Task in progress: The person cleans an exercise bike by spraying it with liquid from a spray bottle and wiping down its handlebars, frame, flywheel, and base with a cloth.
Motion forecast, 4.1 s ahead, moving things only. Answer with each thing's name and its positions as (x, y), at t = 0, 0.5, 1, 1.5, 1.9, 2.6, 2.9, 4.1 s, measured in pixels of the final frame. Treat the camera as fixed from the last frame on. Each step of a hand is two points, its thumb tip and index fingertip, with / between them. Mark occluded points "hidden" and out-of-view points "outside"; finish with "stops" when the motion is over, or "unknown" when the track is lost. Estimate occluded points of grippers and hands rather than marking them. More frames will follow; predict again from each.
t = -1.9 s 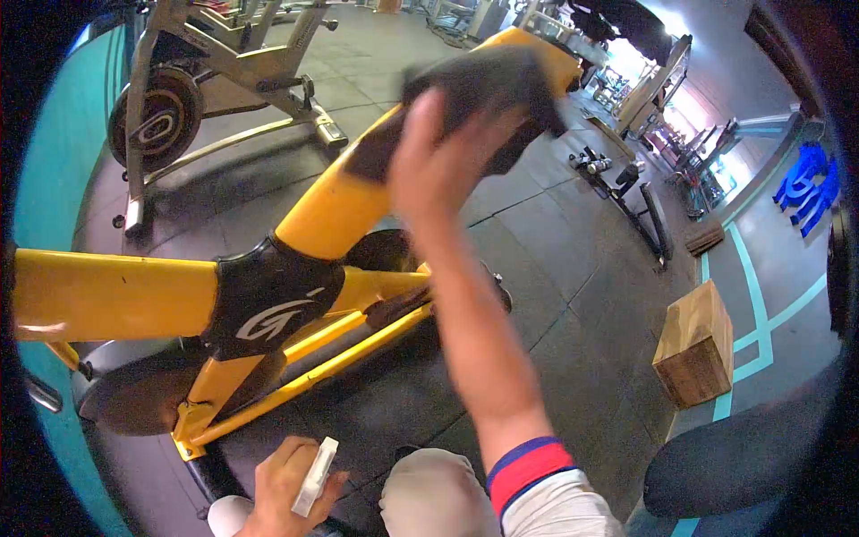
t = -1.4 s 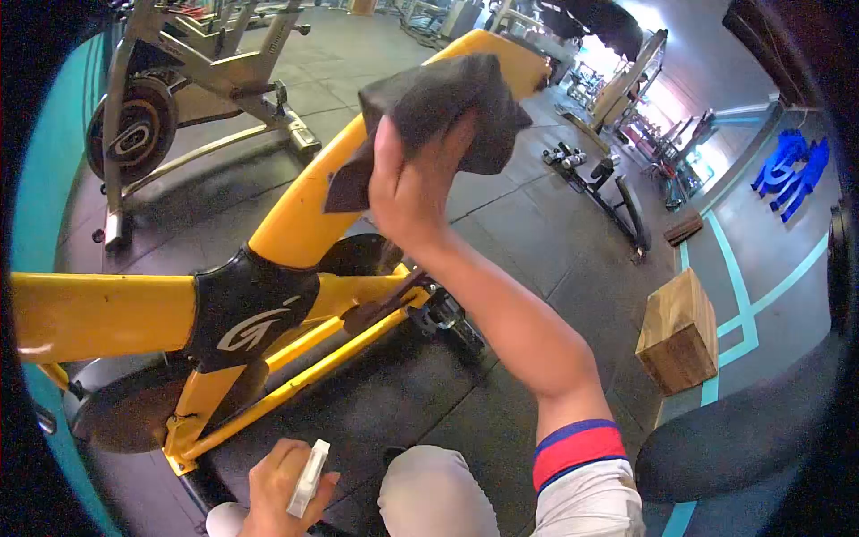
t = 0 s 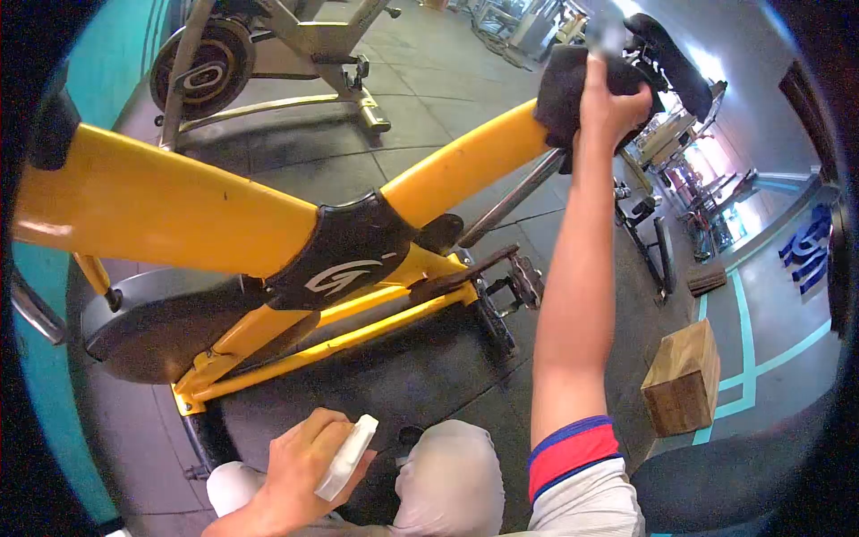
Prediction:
dark gray cloth: (584, 97) (472, 164) (494, 166) (579, 158) (579, 175) (416, 248) (409, 237) (471, 191)
clear spray bottle with white trigger: (342, 470) (347, 478) (363, 462) (363, 449) (359, 460) (358, 487) (351, 472) (318, 494)
left hand: (368, 459)/(358, 437) (377, 467)/(368, 445) (388, 451)/(378, 431) (384, 440)/(377, 418) (381, 448)/(372, 428) (382, 471)/(375, 455) (372, 460)/(368, 446) (337, 468)/(332, 455)
right hand: (584, 53)/(638, 87) (449, 155)/(531, 134) (483, 158)/(556, 152) (584, 145)/(606, 138) (582, 157)/(592, 152) (403, 238)/(448, 217) (389, 245)/(430, 220) (394, 114)/(442, 97)

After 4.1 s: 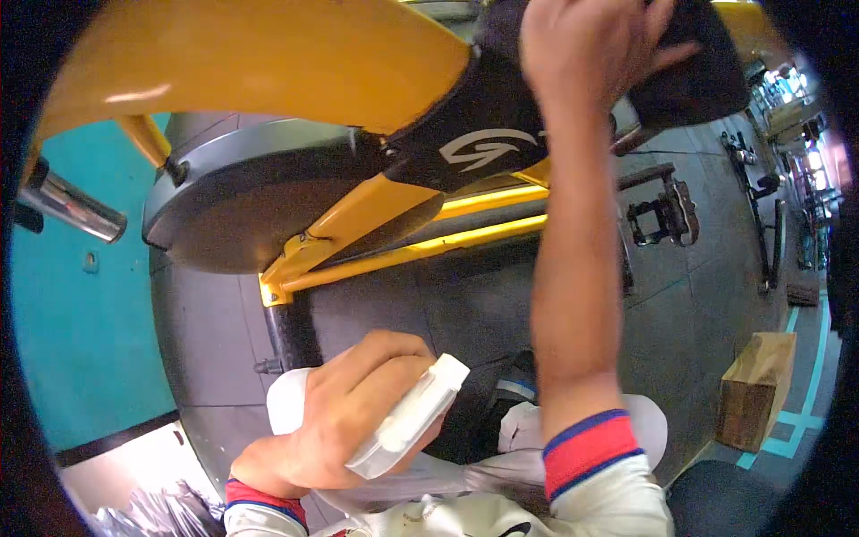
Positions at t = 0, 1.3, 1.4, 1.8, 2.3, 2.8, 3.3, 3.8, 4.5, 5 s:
dark gray cloth: (658, 67) (449, 178) (442, 180) (406, 194) (448, 173) (505, 170) (559, 190) (686, 261) (609, 315) (600, 186)
clear spray bottle with white trigger: (400, 427) (422, 404) (427, 402) (397, 426) (407, 440) (438, 452) (487, 426) (524, 234) (570, 246) (486, 328)
left hand: (435, 394)/(435, 377) (449, 385)/(453, 371) (449, 385)/(453, 372) (443, 418)/(411, 399) (455, 431)/(411, 414) (488, 448)/(439, 430) (505, 416)/(506, 400) (542, 221)/(538, 209) (577, 240)/(571, 227) (491, 315)/(492, 303)
right hand: outside (478, 166)/(496, 170) (487, 166)/(476, 162) (366, 202)/(399, 194) (367, 189)/(459, 160) (481, 169)/(537, 172) (566, 198)/(573, 193) (696, 242)/(684, 245) (630, 317)/(614, 313) (569, 177)/(574, 168)

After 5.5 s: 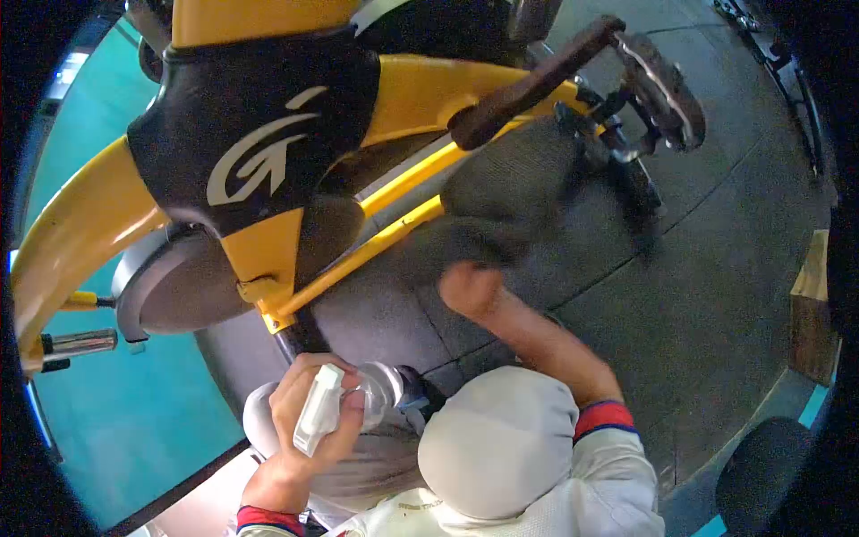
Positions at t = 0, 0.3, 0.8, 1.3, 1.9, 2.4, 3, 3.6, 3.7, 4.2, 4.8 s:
dark gray cloth: (503, 201) (438, 106) (540, 139) (546, 105) (597, 72) (605, 92) (617, 102) (545, 148) (531, 157) (476, 177) (452, 196)
clear spray bottle with white trigger: (346, 400) (318, 414) (343, 402) (391, 358) (411, 332) (362, 305) (429, 291) (416, 369) (407, 378) (350, 439) (341, 427)
left hand: (356, 394)/(349, 383) (321, 404)/(315, 393) (344, 393)/(339, 387) (388, 348)/(380, 336) (410, 318)/(401, 311) (389, 297)/(370, 270) (438, 288)/(432, 274) (419, 366)/(417, 353) (412, 373)/(411, 363) (385, 443)/(385, 412) (356, 459)/(371, 424)
right hand: (451, 219)/(480, 180) (358, 156)/(396, 101) (519, 153)/(522, 131) (514, 103)/(525, 92) (586, 72)/(592, 72) (606, 62)/(607, 60) (607, 102)/(616, 93) (559, 127)/(575, 109) (513, 158)/(526, 133) (479, 204)/(469, 175) (449, 206)/(452, 190)

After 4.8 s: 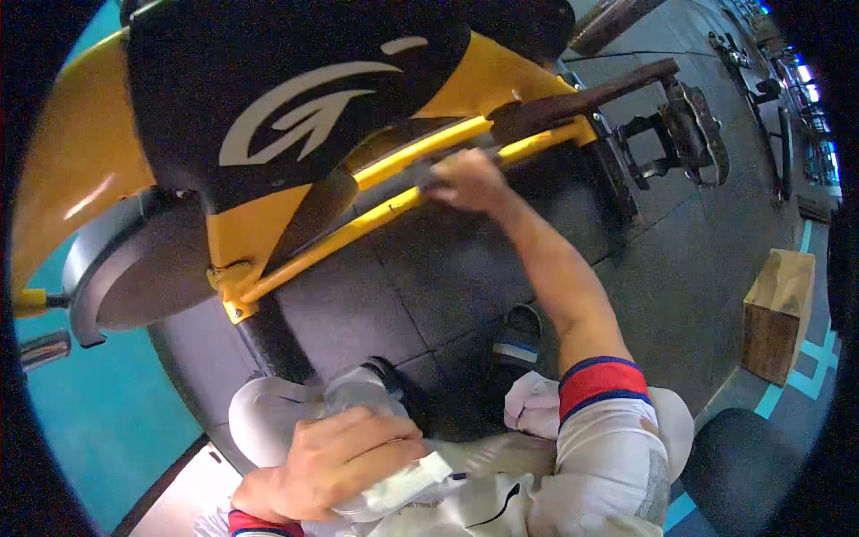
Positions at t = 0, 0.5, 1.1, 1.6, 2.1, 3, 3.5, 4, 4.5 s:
dark gray cloth: (443, 181) (392, 189) (436, 175) (385, 193) (452, 156) (407, 189) (273, 292) (529, 247) (700, 293)
clear spray bottle with white trigger: (376, 450) (387, 449) (395, 451) (403, 456) (397, 449) (402, 479) (349, 506) (361, 527) (557, 288)
left hand: (398, 482)/(416, 442) (405, 472)/(425, 435) (422, 476)/(432, 437) (430, 479)/(442, 442) (427, 470)/(436, 437) (418, 506)/(456, 467) (373, 531)/(396, 497) outside/(402, 518) (589, 284)/(581, 274)
right hand: (438, 191)/(443, 175) (391, 222)/(381, 196) (418, 162)/(416, 142) (376, 181)/(369, 173) (449, 140)/(452, 135) (389, 229)/(411, 192) (266, 309)/(283, 285) (492, 264)/(485, 227) (725, 303)/(712, 286)

